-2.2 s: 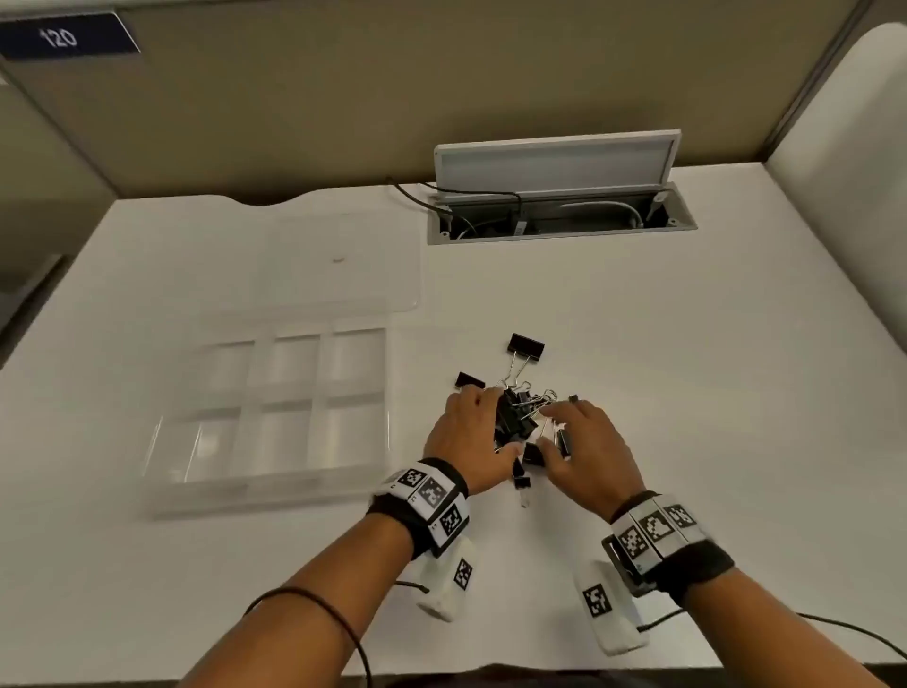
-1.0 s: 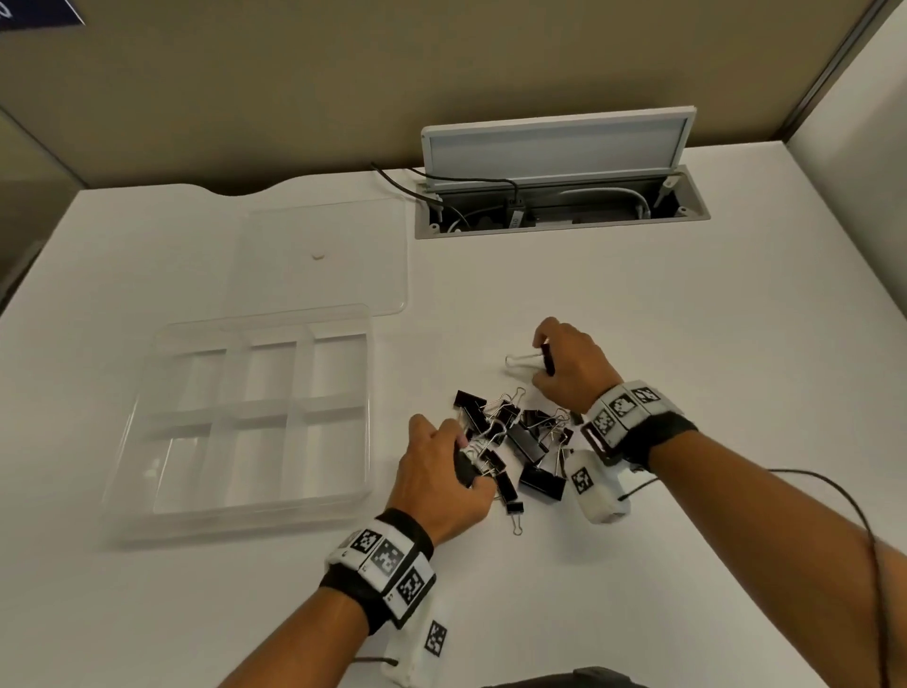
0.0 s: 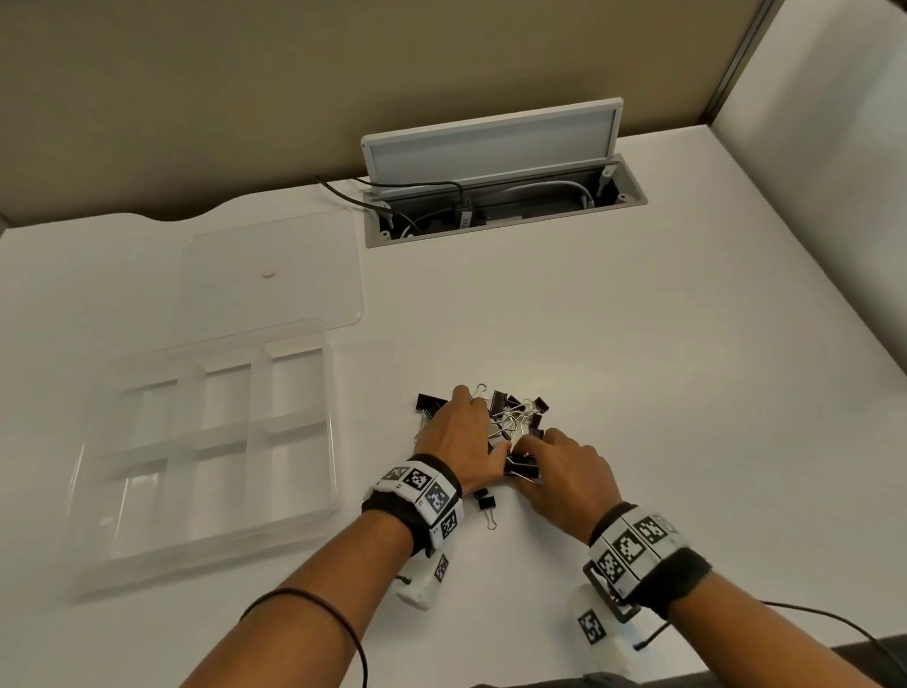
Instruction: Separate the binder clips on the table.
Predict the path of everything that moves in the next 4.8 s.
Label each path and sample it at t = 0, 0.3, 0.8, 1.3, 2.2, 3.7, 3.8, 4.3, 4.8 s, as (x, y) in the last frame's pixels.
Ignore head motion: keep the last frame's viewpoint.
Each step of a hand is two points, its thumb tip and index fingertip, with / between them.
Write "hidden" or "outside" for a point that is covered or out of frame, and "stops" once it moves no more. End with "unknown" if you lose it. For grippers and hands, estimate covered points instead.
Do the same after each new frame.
large black binder clip: hidden hidden (428, 492) (440, 487) (445, 540) stops
large black binder clip: (522, 465) (524, 464) (477, 473) (507, 461) (507, 526) stops
medium black binder clip: (431, 404) (431, 404) (431, 404) (431, 404) (431, 404) (404, 396) (401, 391) hidden hidden
medium black binder clip: hidden hidden hidden hidden hidden (426, 385) (428, 383) (437, 378) (440, 363)
left hand: (511, 434)/(482, 414) (476, 440)/(452, 441) (452, 496)/(424, 486) (465, 497)/(435, 479) (463, 466)/(446, 464) (423, 399)/(402, 371) (421, 394)/(403, 370) (437, 382)/(417, 375) (446, 372)/(426, 369)
right hand: (502, 474)/(517, 453) (513, 477)/(520, 453) (470, 479)/(471, 453) (501, 468)/(502, 445) (495, 480)/(494, 462) (447, 411)/(447, 374) (448, 409)/(449, 376) (459, 398)/(462, 398) (469, 375)/(466, 382)

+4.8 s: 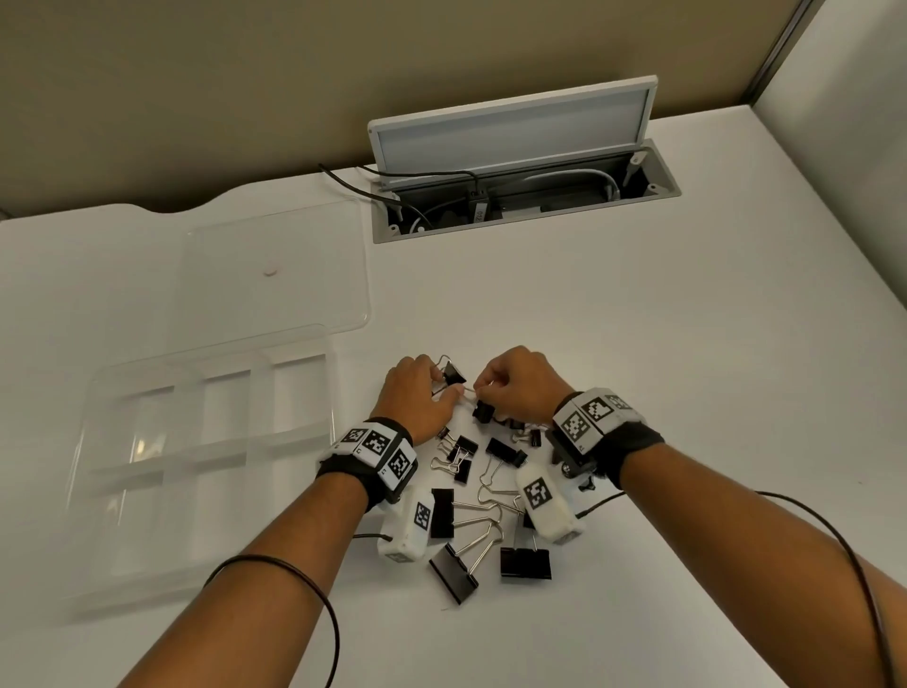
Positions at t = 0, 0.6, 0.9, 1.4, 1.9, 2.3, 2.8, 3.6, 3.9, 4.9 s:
small black binder clip: hidden hidden hidden hidden (502, 452) (502, 452) (502, 452) (485, 417) (504, 357) (531, 346)
small black binder clip: hidden hidden hidden (561, 452) (561, 452) (561, 441) (563, 416) (518, 410) (541, 356) (559, 332)
left hand: (459, 384)/(436, 379) (446, 371)/(432, 336) (456, 379)/(439, 336) (457, 432)/(440, 402) (454, 464)/(447, 416) (429, 481)/(443, 446) (489, 457)/(480, 419) (505, 416)/(489, 402) (523, 357)/(508, 343) (441, 402)/(460, 372)
right hand: (484, 389)/(479, 396) (473, 352)/(466, 350) (490, 354)/(484, 343) (543, 406)/(535, 391) (576, 435)/(553, 410) (557, 455)/(548, 440) (555, 424)/(536, 426) (505, 425)/(503, 398) (519, 364)/(527, 357) (546, 427)/(516, 413)

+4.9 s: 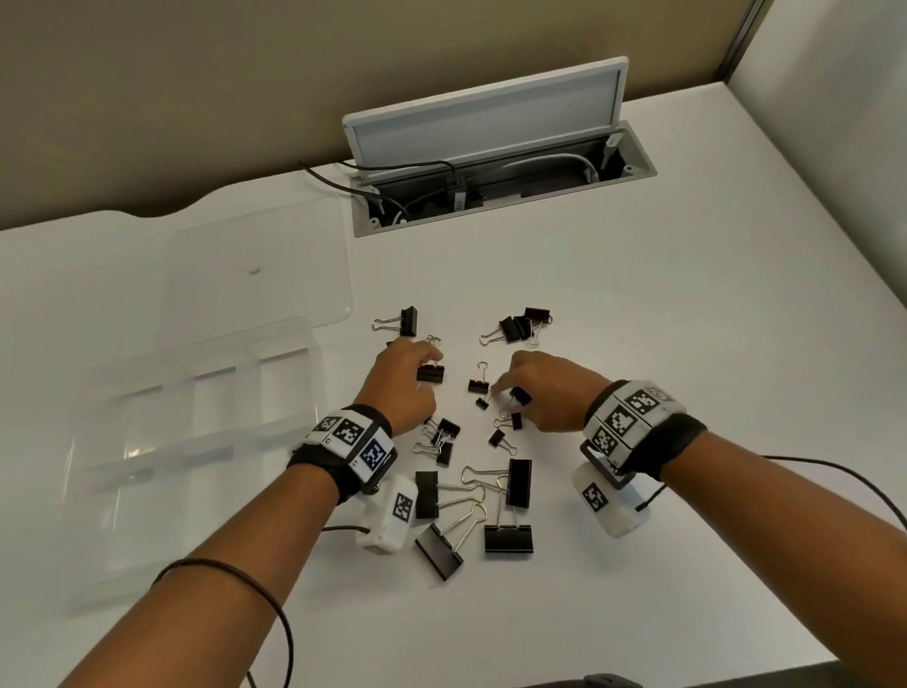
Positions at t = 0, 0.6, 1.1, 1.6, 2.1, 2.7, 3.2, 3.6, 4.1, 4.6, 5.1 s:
small black binder clip: hidden hidden hidden hidden (463, 413) (541, 346) (542, 366) (579, 358) (586, 358) (593, 358) (593, 358)
small black binder clip: (445, 452) (445, 452) (445, 452) (445, 452) (451, 443) (458, 438) (500, 374) (558, 371) (560, 367) stops
left hand: (422, 388)/(440, 358) (480, 392)/(482, 367) (475, 369)/(470, 351) (414, 420)/(425, 415) (455, 474)/(448, 437) (468, 447)/(465, 423) (510, 381)/(507, 361) (568, 393)/(566, 354) (441, 391)/(456, 363) (441, 437)/(430, 401) (453, 427)/(451, 397)
right hand: (526, 407)/(497, 395) (528, 387)/(517, 385) (511, 386)/(499, 381) (449, 426)/(433, 413) (460, 424)/(456, 405) (543, 360)/(529, 353) (529, 377)/(531, 372) (566, 381)/(559, 358) (551, 389)/(537, 371) (509, 411)/(500, 397) (519, 405)/(503, 401)

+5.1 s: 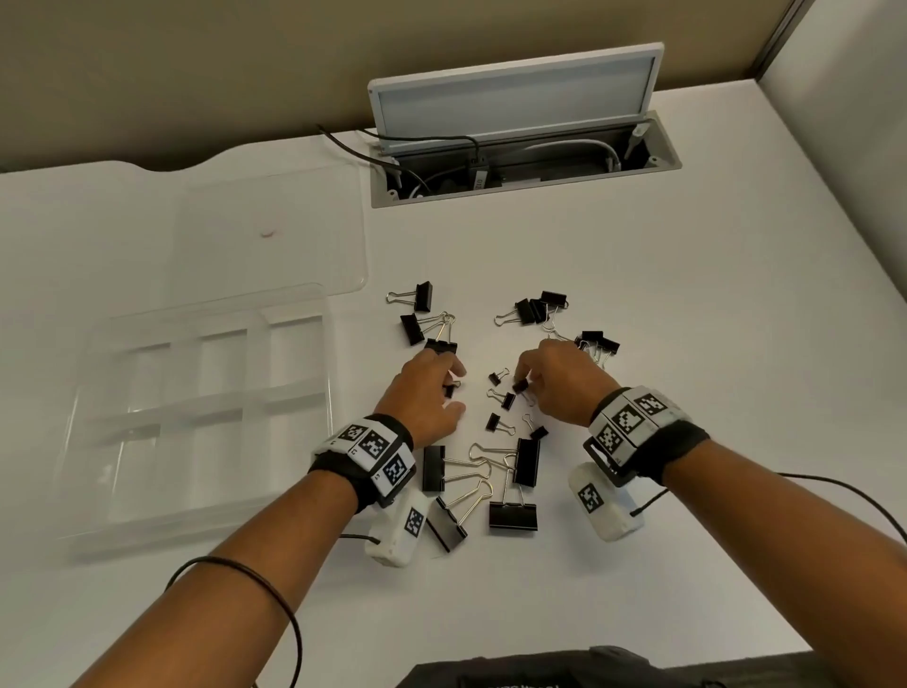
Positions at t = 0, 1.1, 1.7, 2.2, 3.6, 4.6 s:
large black binder clip: (446, 525) (446, 525) (446, 525) (446, 525) (446, 525) (405, 472)
tiny black binder clip: (495, 377) (495, 377) (495, 377) (494, 378) (455, 393) (455, 393)
small black binder clip: (539, 433) (541, 432) (547, 417) hidden (574, 401) (574, 401)
left hand: (465, 404)/(464, 374) (485, 401)/(497, 390) (438, 388)/(450, 377) (455, 401)/(439, 368) (454, 501)/(443, 470) (422, 498)/(407, 495)
right hand: (531, 387)/(515, 381) (545, 448)/(516, 407) (544, 434)/(516, 397) (504, 382)/(496, 361) (506, 465)/(491, 429) (524, 469)/(522, 474)

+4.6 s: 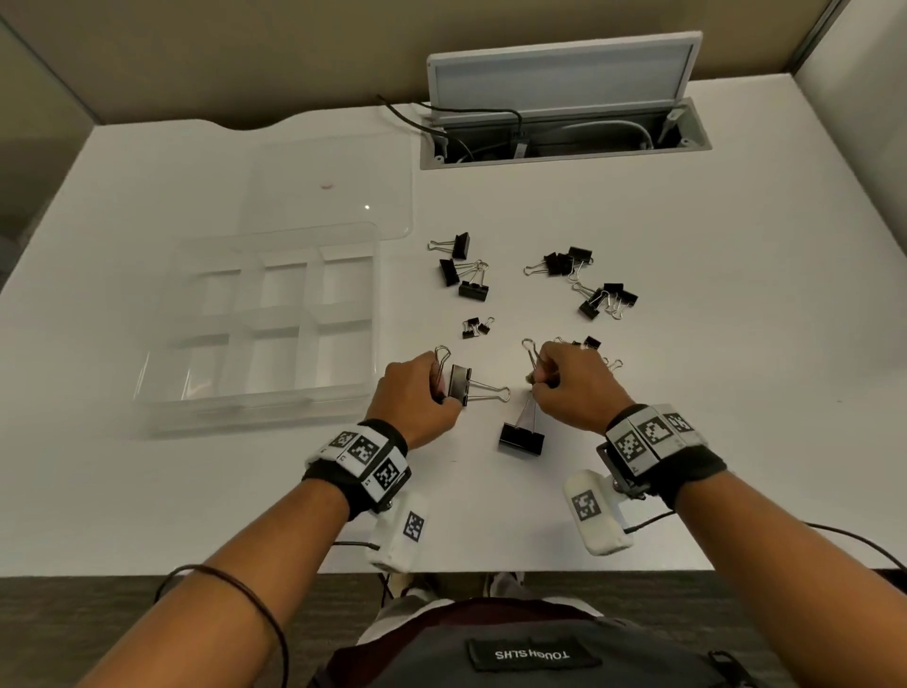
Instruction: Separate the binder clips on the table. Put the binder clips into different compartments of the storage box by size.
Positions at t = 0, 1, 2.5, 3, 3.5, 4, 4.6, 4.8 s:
large black binder clip: (547, 374) (349, 317) (218, 300) stops
large black binder clip: (437, 380) (228, 325) (207, 309) stops
large black binder clip: (461, 384) (461, 384) (461, 384) (461, 384) (461, 384) (465, 392) (340, 316) (251, 306)
large black binder clip: (522, 438) (522, 438) (522, 438) (522, 438) (520, 423) (519, 408) (420, 327) (352, 317)
left hand: (450, 400)/(437, 396) (233, 320)/(221, 313) (153, 322)/(143, 285) (294, 379)/(298, 329) (440, 415)/(443, 368) (460, 408)/(474, 379) (355, 322)/(336, 316) (269, 298)/(255, 305)
right hand: (542, 385)/(540, 383) (334, 312)/(350, 292) (196, 301)/(201, 284) (357, 367)/(361, 346) (496, 424)/(516, 402) (499, 415)/(522, 385) (377, 334)/(404, 295) (297, 324)/(331, 294)

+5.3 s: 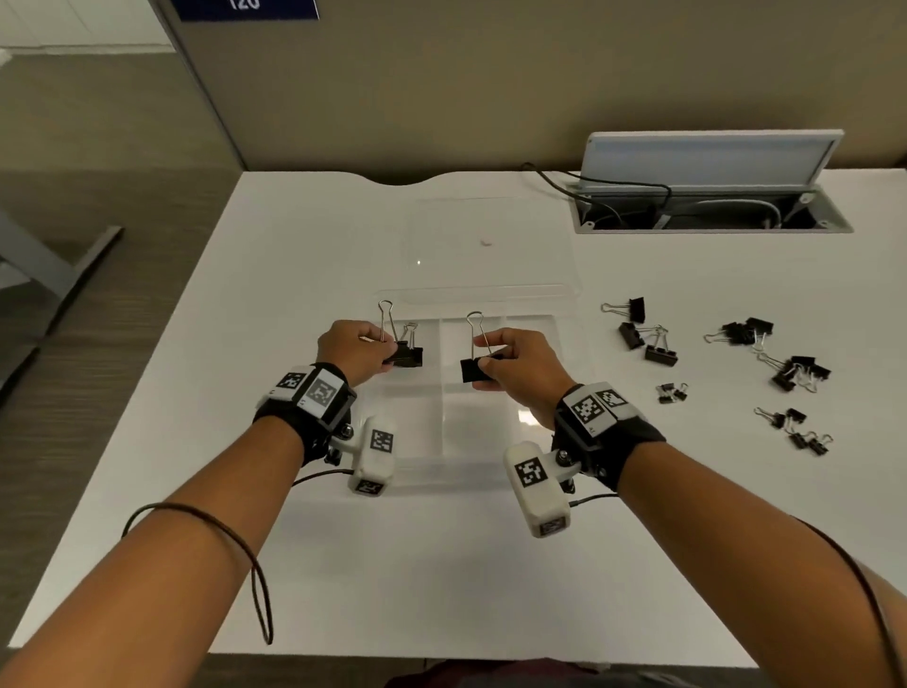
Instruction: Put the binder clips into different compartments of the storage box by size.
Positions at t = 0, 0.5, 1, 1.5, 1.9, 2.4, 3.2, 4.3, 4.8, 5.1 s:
large black binder clip: (385, 350) (409, 355) (397, 355) (397, 355) (397, 355) (397, 355) (397, 355) (397, 355) hidden hidden
large black binder clip: (478, 367) (443, 350) (398, 342) (393, 325) stops
medium black binder clip: (631, 335) (631, 335) (631, 335) (631, 335) (631, 335) (631, 335) (634, 335) (616, 323) (485, 348) (475, 358)
medium black binder clip: (660, 355) (660, 355) (660, 355) (660, 355) (660, 355) (660, 355) (658, 349) (680, 321) (586, 329) (518, 333)
left hand: (394, 347)/(396, 345) (399, 339)/(401, 323) (361, 356)/(353, 326) (441, 371)/(429, 333) (559, 400)/(545, 350) (661, 396)/(639, 348) (652, 349)/(635, 316) (647, 322)/(626, 322) (493, 334)/(487, 345) (475, 340)/(471, 341)
right hand: (483, 364)/(475, 346) (445, 339)/(449, 327) (413, 335)/(409, 326) (478, 374)/(475, 347) (607, 410)/(607, 376) (698, 405)/(693, 375) (652, 343)/(667, 336) (662, 323)/(661, 319) (584, 319)/(587, 320) (519, 326)/(523, 324)

